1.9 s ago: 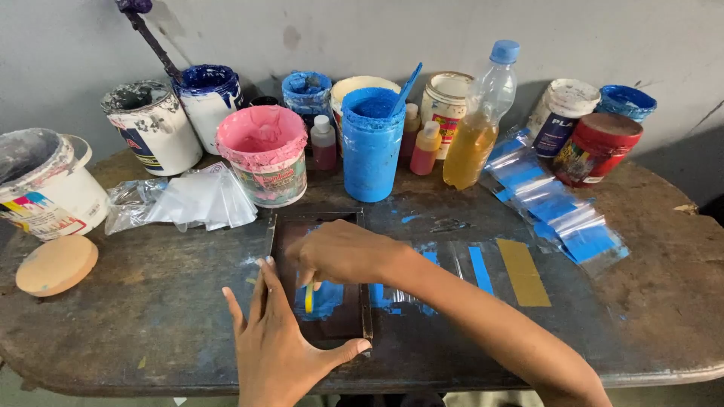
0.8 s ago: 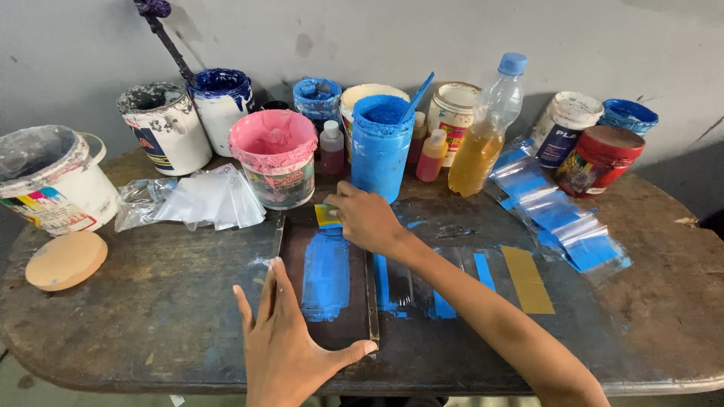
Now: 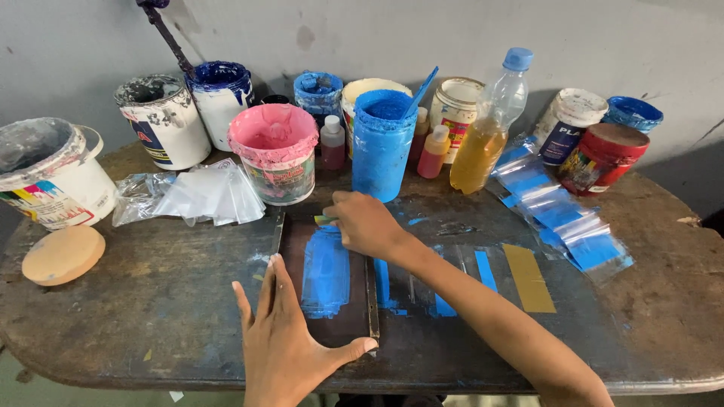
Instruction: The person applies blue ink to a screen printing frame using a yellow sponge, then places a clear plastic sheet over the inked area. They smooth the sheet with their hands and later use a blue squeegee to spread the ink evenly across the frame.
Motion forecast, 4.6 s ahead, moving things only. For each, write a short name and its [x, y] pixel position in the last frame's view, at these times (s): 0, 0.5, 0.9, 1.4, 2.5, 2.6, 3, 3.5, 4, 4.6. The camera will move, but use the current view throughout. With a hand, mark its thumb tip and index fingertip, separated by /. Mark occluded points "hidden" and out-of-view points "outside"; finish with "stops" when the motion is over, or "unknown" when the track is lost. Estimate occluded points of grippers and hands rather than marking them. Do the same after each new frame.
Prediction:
yellow squeegee: [325, 220] [322, 229] [314, 267] [314, 300] [313, 263] [314, 282] [317, 294] [333, 265] [330, 267] [326, 301]
right hand: [341, 222]/[337, 228] [342, 233]/[348, 242] [347, 273]/[326, 265] [337, 297]/[316, 293] [333, 263]/[326, 265] [337, 281]/[327, 283] [337, 293]/[321, 291] [335, 262]/[328, 259] [338, 273]/[323, 243] [330, 300]/[327, 286]

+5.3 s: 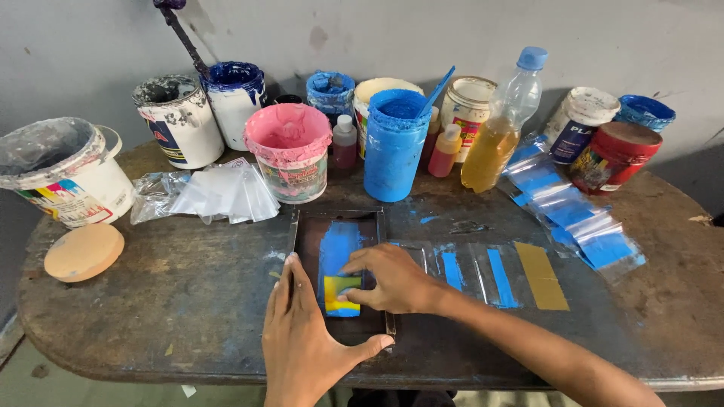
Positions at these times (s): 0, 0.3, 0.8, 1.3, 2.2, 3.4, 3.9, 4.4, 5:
yellow squeegee: [342, 295] [344, 282] [347, 243] [349, 222] [351, 220] [351, 216] [351, 216] [351, 216] [349, 210]
left hand: [390, 336]/[293, 258] [391, 334]/[294, 260] [392, 335]/[294, 258] [390, 334]/[295, 259] [385, 333]/[299, 254] [337, 343]/[292, 337] [305, 315]/[292, 327] [281, 298]/[288, 296] [271, 312]/[266, 340]
right hand: [338, 296]/[341, 276] [339, 282]/[341, 263] [346, 244]/[346, 226] [346, 223]/[347, 207] [347, 220]/[349, 204] [411, 186]/[408, 162] [527, 237]/[521, 223] [510, 266]/[508, 254] [509, 267]/[508, 252]

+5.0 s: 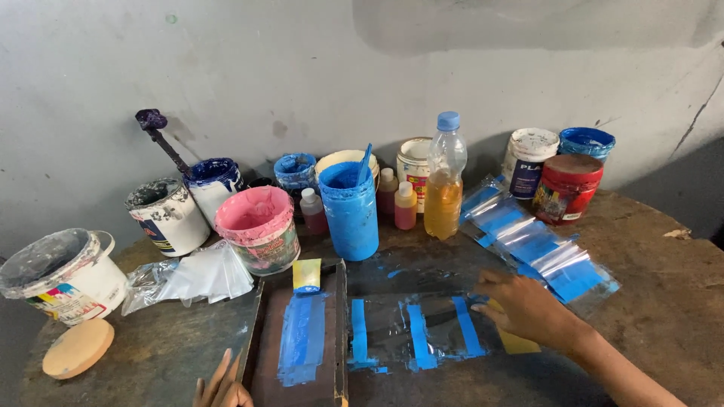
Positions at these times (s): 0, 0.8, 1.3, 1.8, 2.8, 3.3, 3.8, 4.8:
yellow squeegee: [307, 276] hidden hidden [199, 306] stops
wooden screen printing frame: [300, 338] hidden hidden [197, 364] stops
plastic sheet with blue stripes: [390, 330] [390, 330] [390, 330] [390, 330] [390, 330] [391, 328] [390, 327] [394, 304]
right hand: [475, 311]/[473, 295] [476, 310]/[473, 291] [479, 307]/[474, 275] [479, 303]/[476, 281] [476, 299]/[473, 277] [472, 302]/[471, 301] [475, 291]/[470, 282] [478, 283]/[469, 257]

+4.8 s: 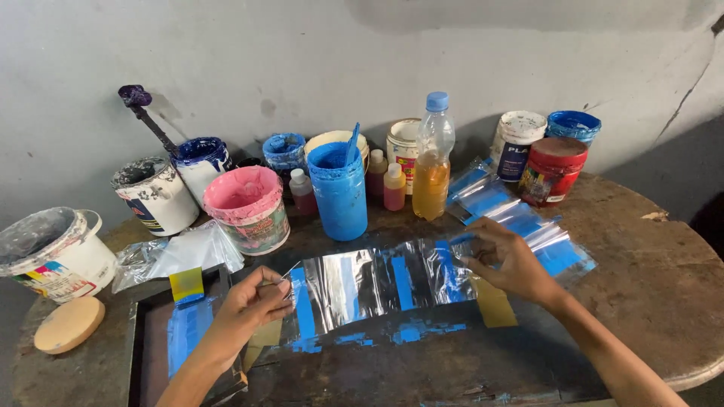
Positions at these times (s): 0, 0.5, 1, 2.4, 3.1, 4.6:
plastic sheet with blue stripes: [379, 283] [388, 263] [416, 249] [511, 212] [509, 219] [509, 223]
left hand: [285, 286]/[285, 294] [297, 282]/[298, 289] [322, 266]/[321, 275] [481, 151]/[490, 120] [467, 165]/[483, 130] [324, 220]/[308, 225]
right hand: [460, 263]/[452, 237] [477, 243]/[468, 214] [506, 229]/[495, 202] [579, 240]/[558, 219] [568, 256]/[554, 230] [553, 240]/[562, 225]

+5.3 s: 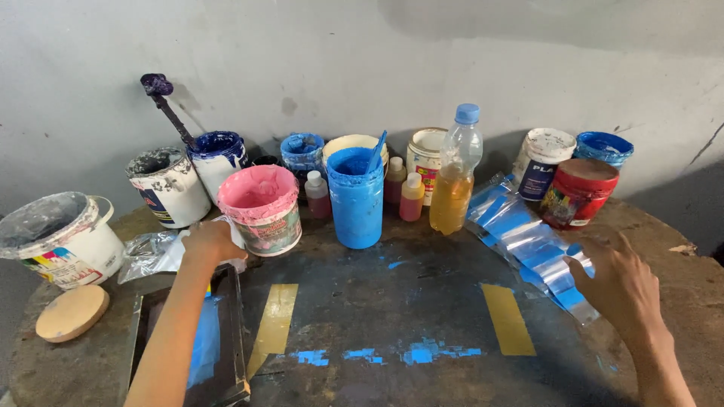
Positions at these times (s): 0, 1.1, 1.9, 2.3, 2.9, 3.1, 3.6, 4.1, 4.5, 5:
clear plastic sheet: hidden [208, 239] [189, 225] [188, 214] [194, 231] [194, 231] [187, 223] [177, 219] [161, 211] [136, 189]
left hand: [245, 258]/[226, 242] [222, 244]/[207, 238] [171, 208]/[162, 207] [164, 196]/[160, 216] [181, 213]/[185, 214] [159, 229]/[188, 213] [177, 217]/[181, 217] [169, 208]/[167, 216] [154, 218]/[149, 192] [137, 209]/[103, 163]
right hand: [569, 261]/[569, 244] [563, 263]/[567, 240] [562, 268]/[568, 250] [559, 269]/[565, 254] [558, 269]/[563, 253] [558, 270]/[562, 251] [557, 271]/[561, 252] [556, 271]/[560, 256] stops

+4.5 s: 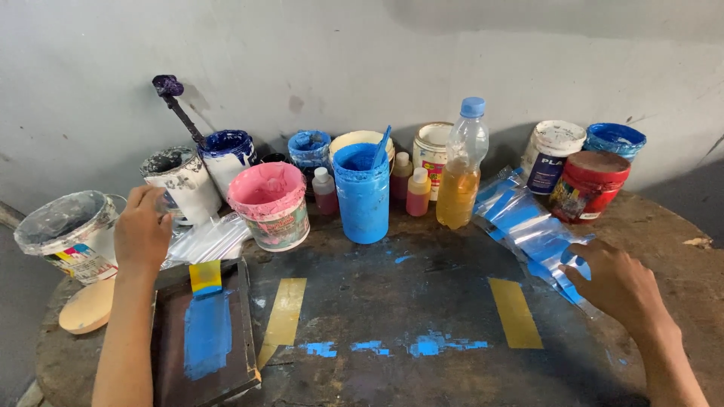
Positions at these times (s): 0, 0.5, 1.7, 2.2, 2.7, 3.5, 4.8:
clear plastic sheet: [174, 209] [151, 188] [85, 143] [239, 194] [401, 255] [407, 289] [397, 297]
left hand: [168, 216]/[162, 191] [152, 207]/[119, 163] [107, 159]/[37, 114] [251, 213]/[187, 191] [391, 266]/[323, 223] [342, 295]/[345, 267] [309, 305]/[312, 285]
right hand: [565, 267]/[569, 250] [565, 269]/[568, 254] [563, 270]/[563, 255] [503, 276]/[492, 256] [499, 234]/[482, 193] [472, 242]/[468, 229] [472, 245]/[469, 227]

